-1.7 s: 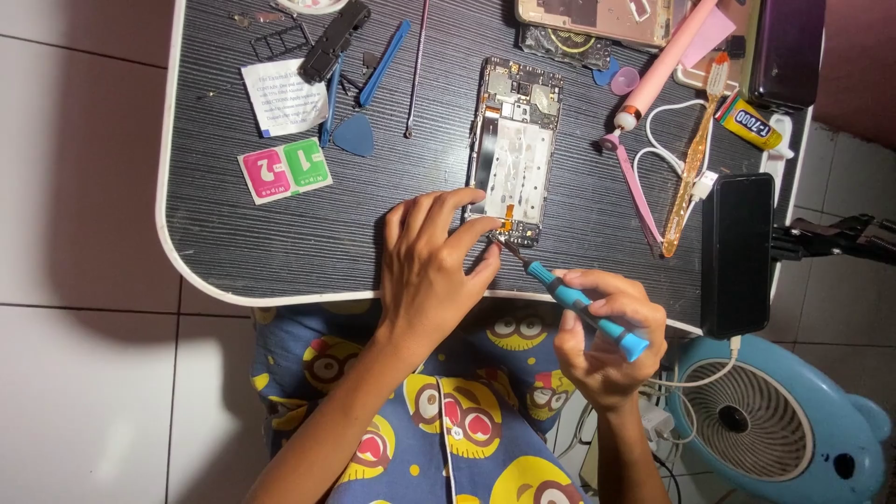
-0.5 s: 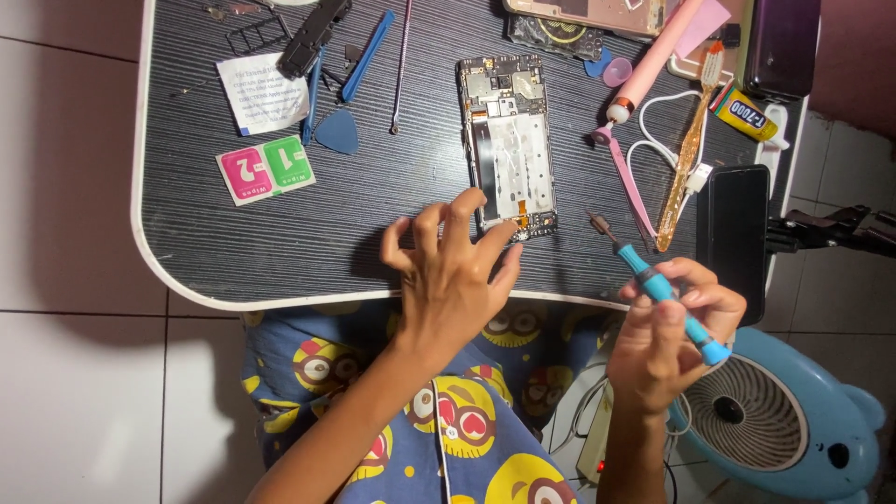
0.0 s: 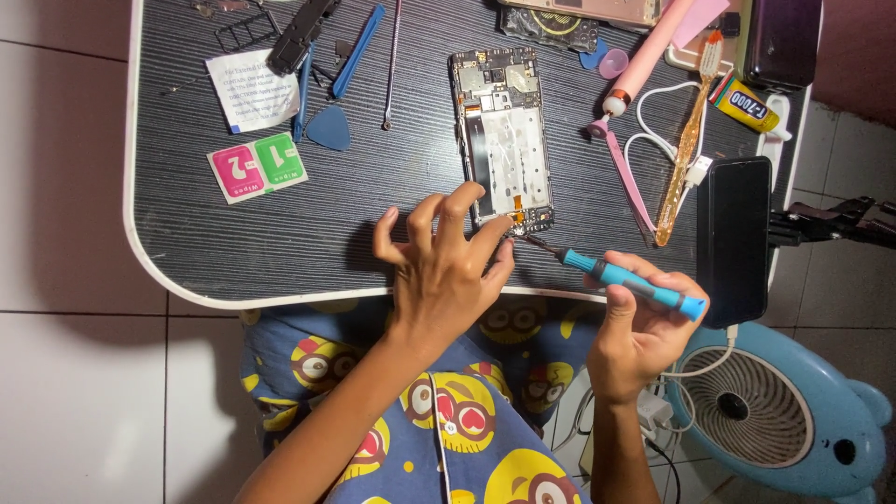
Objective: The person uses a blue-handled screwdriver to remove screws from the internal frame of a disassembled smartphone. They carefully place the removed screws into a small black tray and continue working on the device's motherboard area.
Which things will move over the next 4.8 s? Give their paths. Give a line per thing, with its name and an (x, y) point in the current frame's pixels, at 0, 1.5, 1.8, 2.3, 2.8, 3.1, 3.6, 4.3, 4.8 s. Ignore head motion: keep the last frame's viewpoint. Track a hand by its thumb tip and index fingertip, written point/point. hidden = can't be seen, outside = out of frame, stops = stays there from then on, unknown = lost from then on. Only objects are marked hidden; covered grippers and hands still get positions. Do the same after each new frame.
blue-handled screwdriver: (616, 276) (606, 269) (608, 269) (606, 278) (602, 287) (600, 289) (599, 293) (635, 260) (605, 252)
right hand: (619, 286)/(658, 285) (614, 278)/(644, 276) (613, 279)/(645, 277) (607, 284)/(642, 285) (599, 291)/(631, 302) (594, 291)/(626, 304) (591, 291)/(624, 307) (661, 280)/(664, 274) (626, 262)/(647, 255)

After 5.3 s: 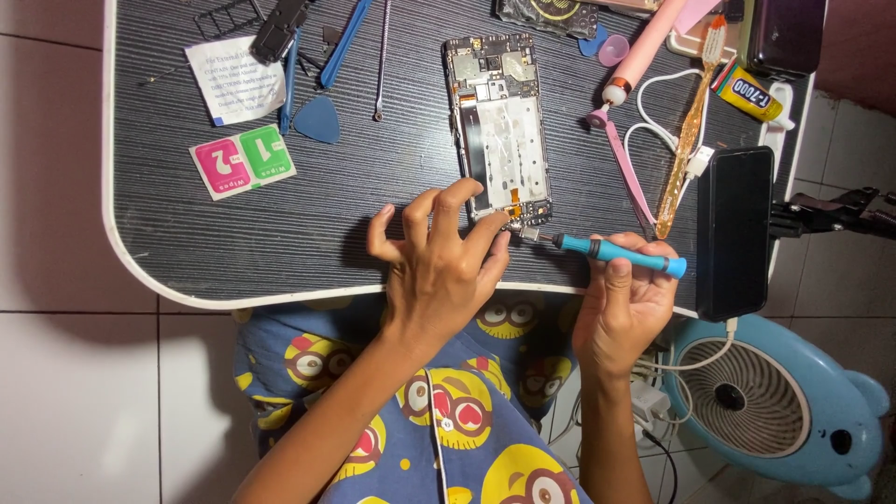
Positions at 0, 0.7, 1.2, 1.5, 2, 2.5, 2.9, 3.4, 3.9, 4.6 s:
blue-handled screwdriver: (602, 249) (604, 250) (603, 251) (628, 252) (637, 242) (632, 250) (619, 252) stops
left hand: (498, 229)/(495, 223) (488, 239)/(497, 223) (485, 232)/(496, 224) (502, 232)/(498, 223) (512, 227)/(500, 226) (509, 235)/(524, 231) (506, 228)/(525, 227) (523, 224)/(530, 214) stops
right hand: (624, 257)/(643, 251) (622, 259)/(646, 254) (620, 262)/(644, 257) (654, 270)/(671, 262) (666, 259)/(678, 254) (662, 266)/(678, 265) (643, 265)/(662, 266) stops

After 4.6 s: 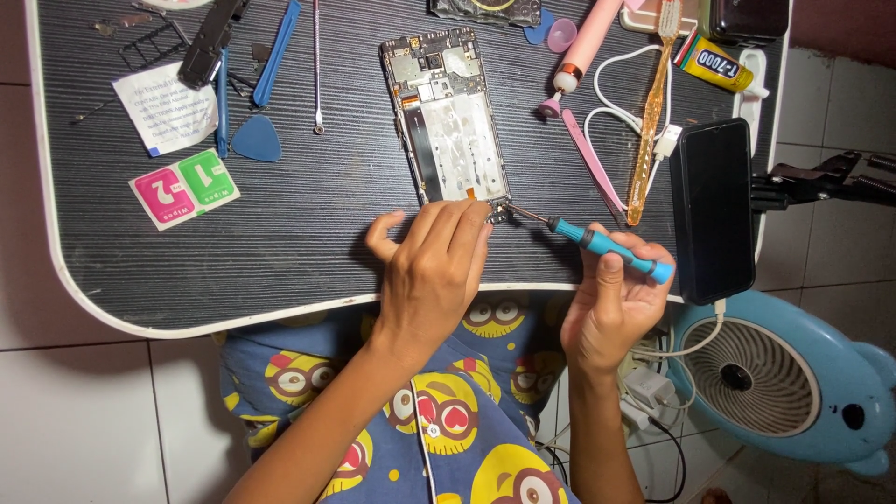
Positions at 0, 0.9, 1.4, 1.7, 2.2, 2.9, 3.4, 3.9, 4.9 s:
blue-handled screwdriver: (594, 242) (581, 246) (581, 249) (620, 245) (622, 235) (581, 248) (566, 243) (564, 241) (563, 236)
left hand: (488, 225)/(485, 213) (468, 226)/(487, 223) (475, 226)/(487, 212) (477, 229)/(486, 217) (475, 236)/(485, 216) (450, 254)/(482, 215) (441, 243)/(463, 225) (443, 242)/(458, 229) (445, 242)/(456, 230)
right hand: (614, 253)/(637, 254) (601, 259)/(624, 268) (598, 262)/(622, 273) (640, 265)/(661, 266) (658, 252)/(651, 240) (605, 258)/(668, 248) (588, 248)/(653, 236) (583, 247)/(647, 234) (585, 239)/(644, 226)

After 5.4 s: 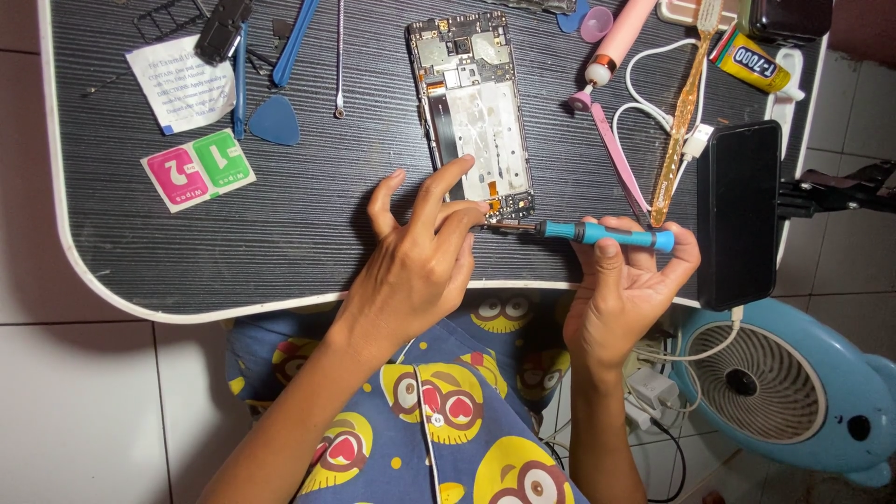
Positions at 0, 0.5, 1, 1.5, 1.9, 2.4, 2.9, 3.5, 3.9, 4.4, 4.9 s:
blue-handled screwdriver: (587, 232) (587, 232) (593, 235) (605, 246) (602, 247) (587, 250) (584, 249) (570, 256) (570, 256) (556, 259) (528, 254)
right hand: (609, 237)/(672, 226) (612, 237)/(673, 226) (614, 241)/(682, 233) (628, 253)/(725, 251) (620, 256)/(709, 261) (604, 259)/(697, 268) (600, 255)/(691, 262) (583, 268)/(680, 284) (585, 269)/(678, 283) (570, 265)/(657, 290) (563, 255)/(588, 270)

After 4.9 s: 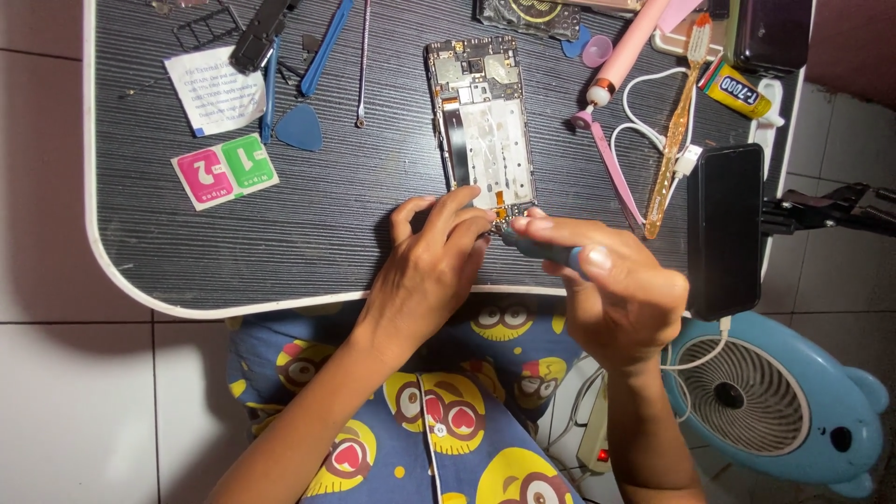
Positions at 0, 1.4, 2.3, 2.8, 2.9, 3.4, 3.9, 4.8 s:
blue-handled screwdriver: (543, 249) (544, 242) (543, 241) (540, 247) (547, 240) (535, 255) (539, 251) (706, 222)
right hand: (573, 253)/(600, 261) (556, 257)/(580, 264) (553, 248)/(606, 253) (531, 260)/(592, 255) (536, 278)/(608, 248) (564, 272)/(589, 284) (546, 255)/(598, 269) (774, 219)/(840, 245)

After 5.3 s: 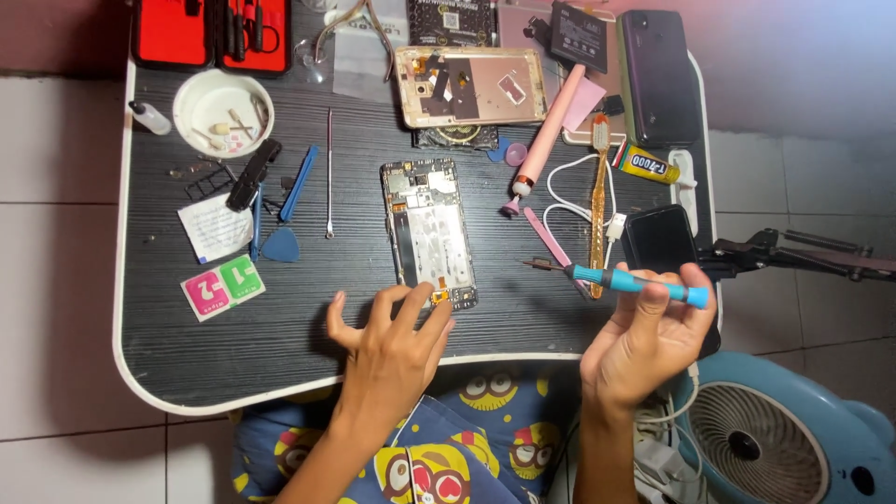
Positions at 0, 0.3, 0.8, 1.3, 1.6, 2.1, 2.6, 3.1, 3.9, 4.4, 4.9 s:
blue-handled screwdriver: (619, 281) (652, 200) (610, 106) (602, 114) (590, 123) (589, 122) (584, 121) (587, 124) (564, 110) (670, 128) (672, 124)
disassembled smartphone frame: (428, 235) (420, 245) (413, 255) (407, 260) (408, 260) (409, 262) (408, 263) (414, 258) stops
left hand: (444, 322)/(444, 315) (440, 332)/(444, 320) (430, 334)/(442, 330) (433, 336)/(440, 329) (431, 340)/(441, 330) (434, 340)/(442, 331) (432, 339)/(442, 331) (446, 319)/(447, 314) (491, 106)/(489, 105) (471, 110)/(473, 88) (458, 106)/(471, 92)
right hand: (661, 284)/(689, 271) (704, 213)/(713, 217) (650, 107)/(656, 115) (634, 106)/(639, 114) (619, 105)/(622, 119) (622, 107)/(625, 119) (615, 105)/(618, 118) (625, 107)/(628, 120) (621, 117)/(634, 108) (647, 111)/(683, 83) (652, 110)/(664, 102)

